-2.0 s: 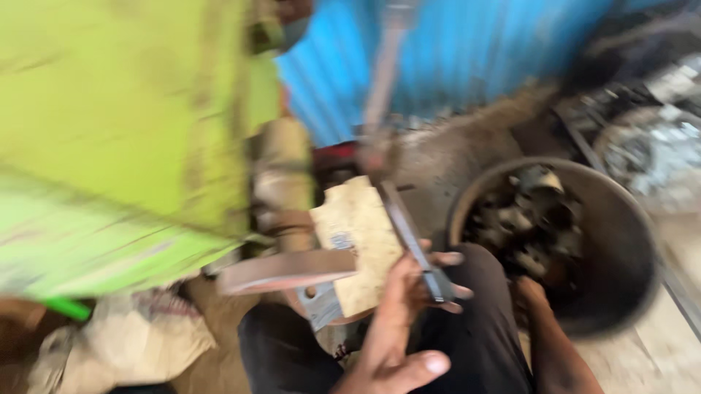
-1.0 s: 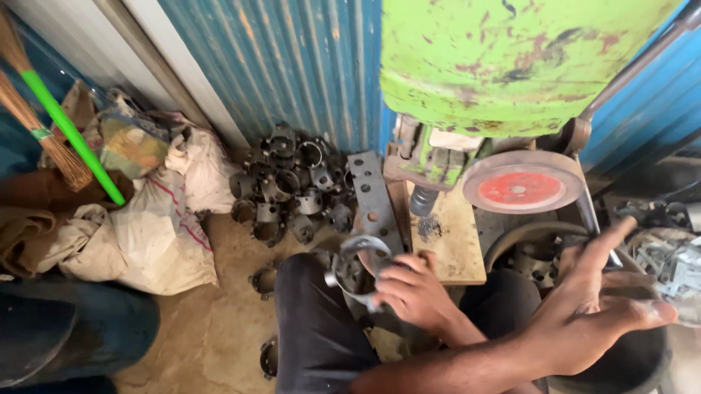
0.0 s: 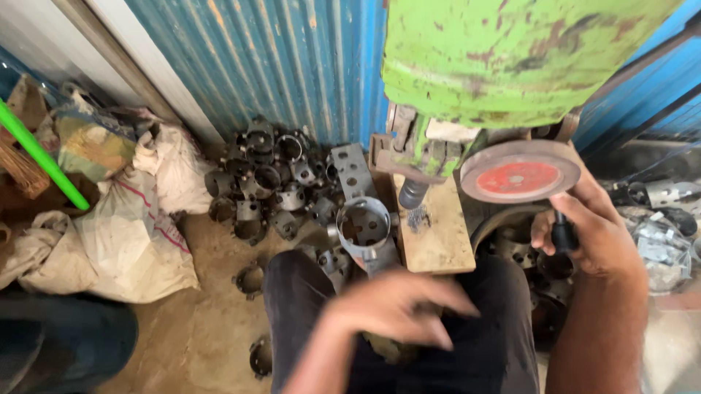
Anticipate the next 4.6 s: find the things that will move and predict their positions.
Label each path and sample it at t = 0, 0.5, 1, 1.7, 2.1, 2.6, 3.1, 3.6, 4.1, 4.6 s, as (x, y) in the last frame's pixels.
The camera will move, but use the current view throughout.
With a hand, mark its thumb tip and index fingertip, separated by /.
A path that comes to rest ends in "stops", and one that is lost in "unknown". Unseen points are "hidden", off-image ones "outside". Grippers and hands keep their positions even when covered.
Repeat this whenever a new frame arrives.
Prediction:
metal ring collar with holes: (364, 227) (376, 212) stops
drill press feed lever with black grips: (561, 208) (572, 138) (572, 132) (565, 133) stops
left hand: (448, 340)/(460, 288) (386, 240)/(366, 183) stops
right hand: (554, 192)/(543, 150) (558, 191)/(562, 138) (559, 185)/(554, 129) (540, 180)/(529, 180) (543, 178)/(538, 163) (564, 176)/(551, 139) (562, 181)/(543, 160) (563, 182)/(543, 162) (551, 181)/(539, 178) (546, 179)/(536, 188)

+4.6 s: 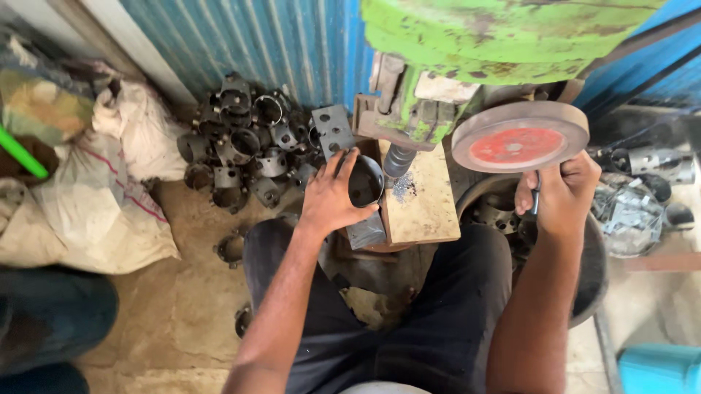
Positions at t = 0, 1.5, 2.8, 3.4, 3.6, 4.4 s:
drill press feed lever with black grips: (570, 93) (570, 93) (570, 89) (568, 85) (569, 88) (595, 116)
right hand: (544, 146)/(532, 156) (542, 148)/(534, 165) (543, 149)/(528, 163) (546, 146)/(526, 158) (543, 144)/(523, 156) (652, 131)/(646, 101)

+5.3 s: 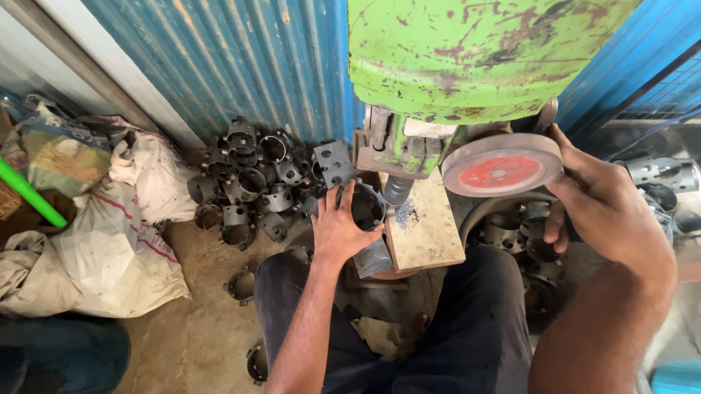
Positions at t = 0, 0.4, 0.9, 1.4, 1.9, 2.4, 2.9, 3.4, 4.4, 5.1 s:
right hand: (548, 177)/(540, 133) (545, 177)/(533, 166) (532, 176)/(522, 186) (549, 175)/(536, 133) (545, 174)/(529, 142) (528, 177)/(520, 189) (522, 176)/(512, 191) (524, 176)/(513, 186) (523, 176)/(514, 179) (531, 173)/(517, 176)

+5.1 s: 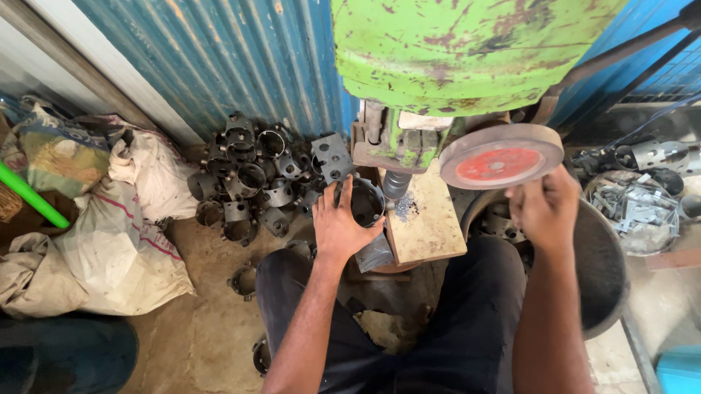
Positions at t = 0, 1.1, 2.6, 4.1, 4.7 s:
right hand: (531, 163)/(518, 167) (528, 163)/(515, 175) (593, 174)/(572, 155) (524, 164)/(510, 178) (532, 157)/(511, 170)

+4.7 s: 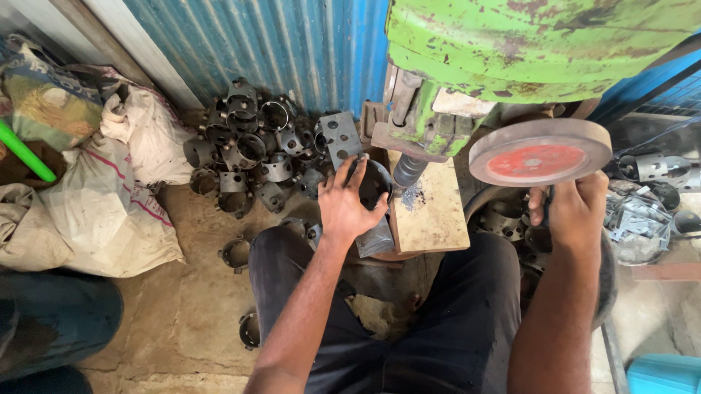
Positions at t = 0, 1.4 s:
right hand: (560, 158)/(535, 170) (570, 163)/(558, 147)

